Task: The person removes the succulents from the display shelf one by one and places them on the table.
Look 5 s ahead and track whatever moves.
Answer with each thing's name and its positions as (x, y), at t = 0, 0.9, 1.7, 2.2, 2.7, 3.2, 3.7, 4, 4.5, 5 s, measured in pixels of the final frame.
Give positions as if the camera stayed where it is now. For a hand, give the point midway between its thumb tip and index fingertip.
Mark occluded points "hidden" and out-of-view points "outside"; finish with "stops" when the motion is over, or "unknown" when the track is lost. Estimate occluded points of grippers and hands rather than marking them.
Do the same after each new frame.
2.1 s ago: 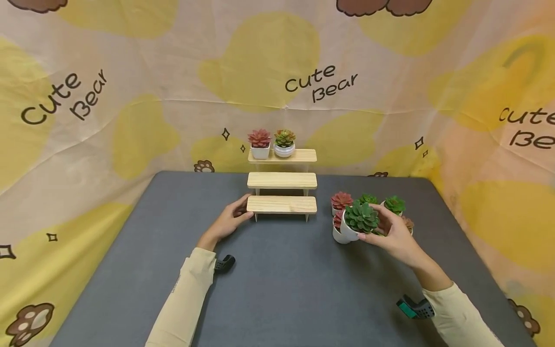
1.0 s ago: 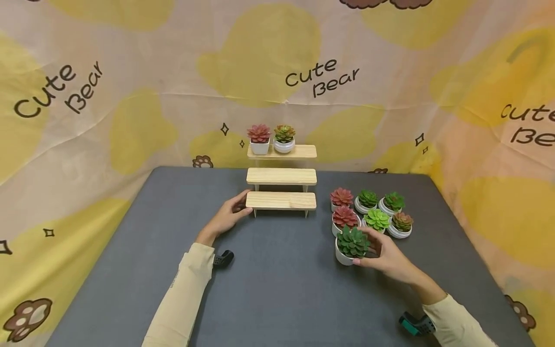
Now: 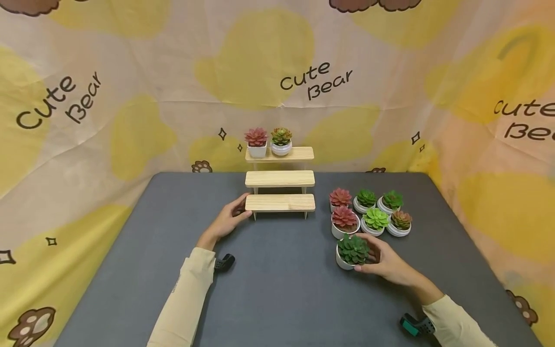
right hand: (350, 251) (368, 238) (345, 187) (321, 170) (299, 155) (291, 142) (286, 142) (285, 138) (282, 140) (280, 143)

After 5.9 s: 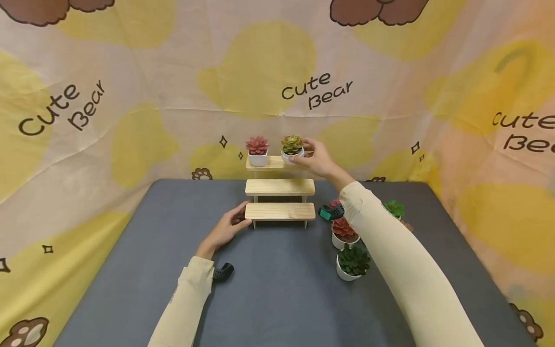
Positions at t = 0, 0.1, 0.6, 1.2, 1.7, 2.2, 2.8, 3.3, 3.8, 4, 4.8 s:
yellow-green succulent in round ribbed pot: (292, 149) (294, 149) (303, 150) (319, 155) (329, 167) (345, 175) (357, 190) (366, 207) (379, 225) (384, 229) (393, 254)
right hand: (291, 148) (292, 149) (301, 152) (317, 159) (327, 169) (341, 178) (354, 192) (363, 207) (376, 223) (381, 230) (389, 254)

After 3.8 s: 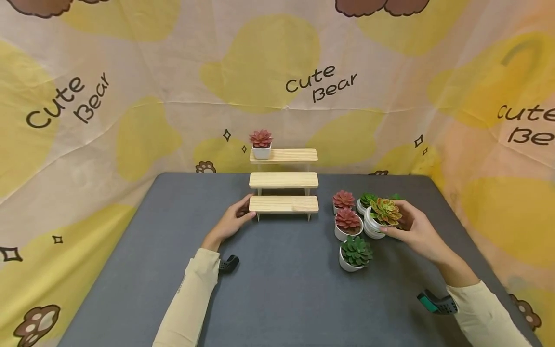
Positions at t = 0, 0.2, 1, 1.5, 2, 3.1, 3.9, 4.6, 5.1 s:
yellow-green succulent in round ribbed pot: (382, 218) (389, 223) (399, 249) (394, 254) stops
right hand: (379, 216) (384, 223) (392, 247) (389, 253) (388, 255) (406, 228) (368, 191) (317, 169) (299, 163)

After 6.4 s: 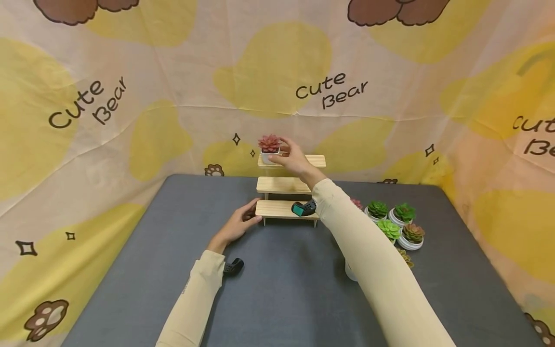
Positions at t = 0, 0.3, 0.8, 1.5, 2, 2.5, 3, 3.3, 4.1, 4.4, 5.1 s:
pink succulent in square white pot: (270, 149) (270, 150) (270, 152) (279, 154) (285, 154) (292, 157) (297, 161) (301, 163) (315, 171) (324, 181) (345, 189)
right hand: (271, 146) (271, 147) (270, 151) (280, 155) (287, 155) (293, 159) (299, 163) (304, 164) (318, 174) (326, 182) (347, 189)

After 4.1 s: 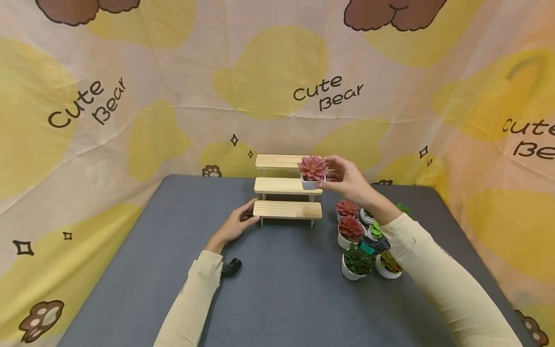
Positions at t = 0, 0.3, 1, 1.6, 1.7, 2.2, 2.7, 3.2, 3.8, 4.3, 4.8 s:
pink succulent in square white pot: (312, 172) (321, 181) (341, 189) (354, 197) (357, 199) (372, 205) (398, 209) (409, 219) (415, 230) (425, 239) (426, 247)
right hand: (315, 174) (323, 182) (344, 189) (358, 197) (361, 200) (374, 206) (401, 212) (411, 222) (419, 232) (429, 241) (431, 248)

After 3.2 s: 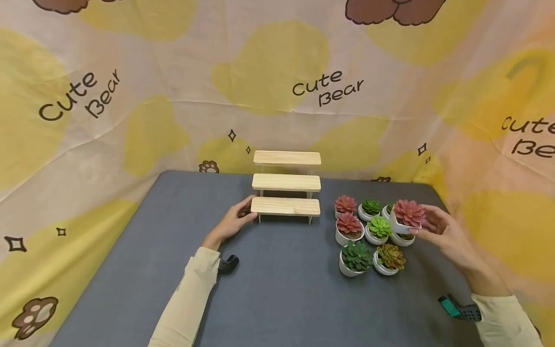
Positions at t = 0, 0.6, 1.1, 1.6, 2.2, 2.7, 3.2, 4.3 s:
pink succulent in square white pot: (408, 217) (414, 228) (423, 237) (424, 244) (421, 256) stops
right hand: (410, 220) (418, 230) (428, 239) (429, 246) (426, 255) stops

